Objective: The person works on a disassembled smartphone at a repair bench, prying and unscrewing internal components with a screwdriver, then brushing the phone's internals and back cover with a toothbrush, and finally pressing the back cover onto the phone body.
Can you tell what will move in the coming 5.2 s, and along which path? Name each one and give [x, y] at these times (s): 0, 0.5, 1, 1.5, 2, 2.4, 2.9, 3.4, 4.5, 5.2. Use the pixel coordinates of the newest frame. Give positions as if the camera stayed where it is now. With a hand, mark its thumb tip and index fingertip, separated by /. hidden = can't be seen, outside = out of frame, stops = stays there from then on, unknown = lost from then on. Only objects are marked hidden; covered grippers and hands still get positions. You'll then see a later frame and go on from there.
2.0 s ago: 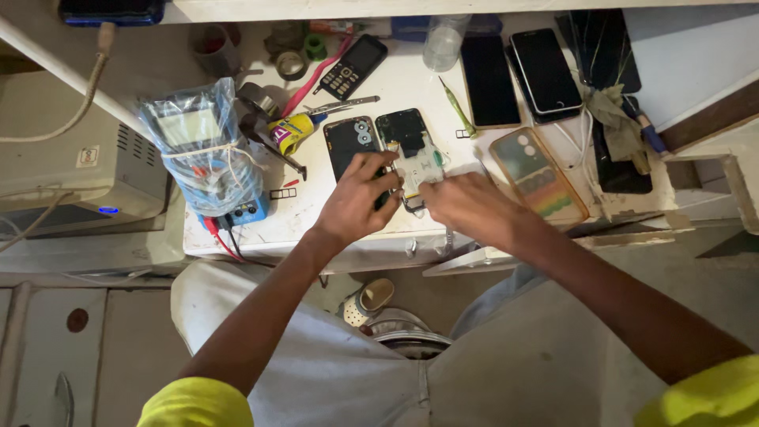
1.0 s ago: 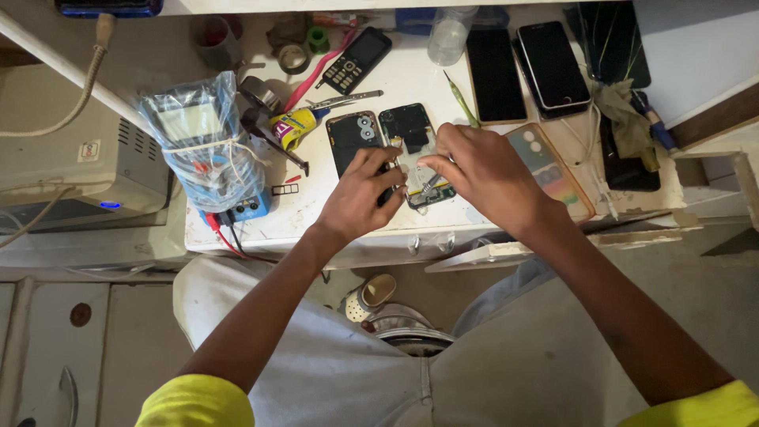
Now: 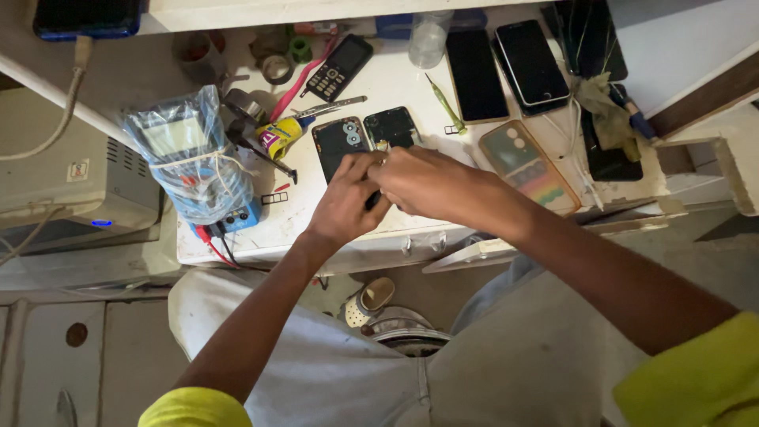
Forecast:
right hand: [400, 194]/[405, 191] [407, 198]/[422, 198] [386, 169]/[398, 171] [379, 167]/[396, 165] [398, 176]/[414, 180] [398, 183]/[401, 177] [407, 191]/[409, 183] [390, 186]/[404, 183] [392, 187]/[408, 185] [392, 187]/[398, 180]

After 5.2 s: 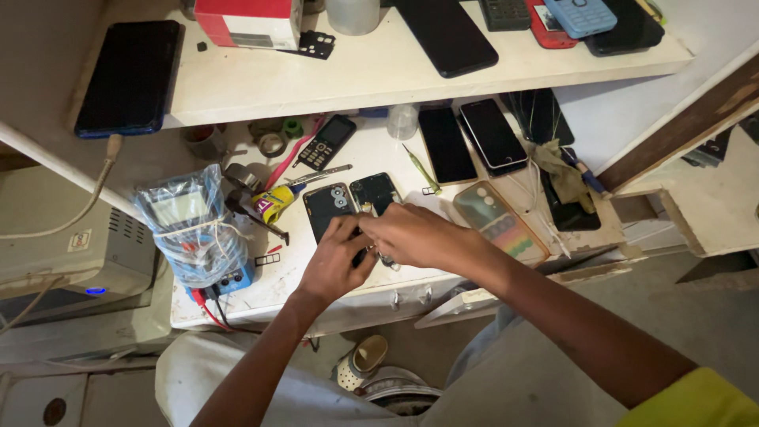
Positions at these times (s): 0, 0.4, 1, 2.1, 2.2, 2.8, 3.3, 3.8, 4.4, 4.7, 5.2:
metal tweezers: hidden hidden hidden hidden hidden hidden hidden [427, 211] [457, 264] [449, 273] [454, 258]
left hand: [373, 255]/[376, 238] [373, 253]/[376, 237] [373, 255]/[378, 236] [375, 253]/[378, 237] [374, 252]/[376, 237] [373, 252]/[377, 235] [373, 251]/[375, 235] [377, 253]/[377, 236] [388, 277]/[400, 250] [386, 275]/[396, 249] [383, 272]/[397, 251]
right hand: [379, 243]/[384, 237] [376, 233]/[382, 228] [385, 239]/[385, 235] [383, 237]/[388, 233] [385, 232]/[404, 239] [377, 239]/[373, 231] [383, 242]/[386, 218] [434, 211]/[434, 212] [465, 269]/[461, 266] [450, 279]/[454, 271] [451, 266]/[458, 268]

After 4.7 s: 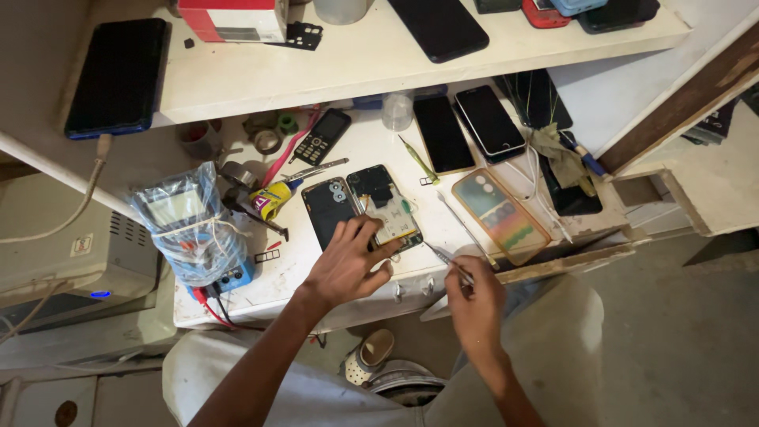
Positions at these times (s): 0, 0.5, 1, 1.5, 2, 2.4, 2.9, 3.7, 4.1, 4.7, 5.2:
metal tweezers: [451, 263] [455, 248] [456, 223] [447, 226] [438, 230] [430, 233] [429, 247] [442, 252] [450, 216] [459, 212] [435, 223]
right hand: [452, 269]/[456, 261] [453, 257]/[460, 257] [453, 231]/[458, 229] [418, 201]/[415, 197] [416, 199]/[420, 197] [417, 235]/[418, 229] [413, 242]/[413, 234] [425, 241]/[413, 232] [440, 237]/[425, 225] [468, 224]/[473, 214] [439, 228]/[444, 220]

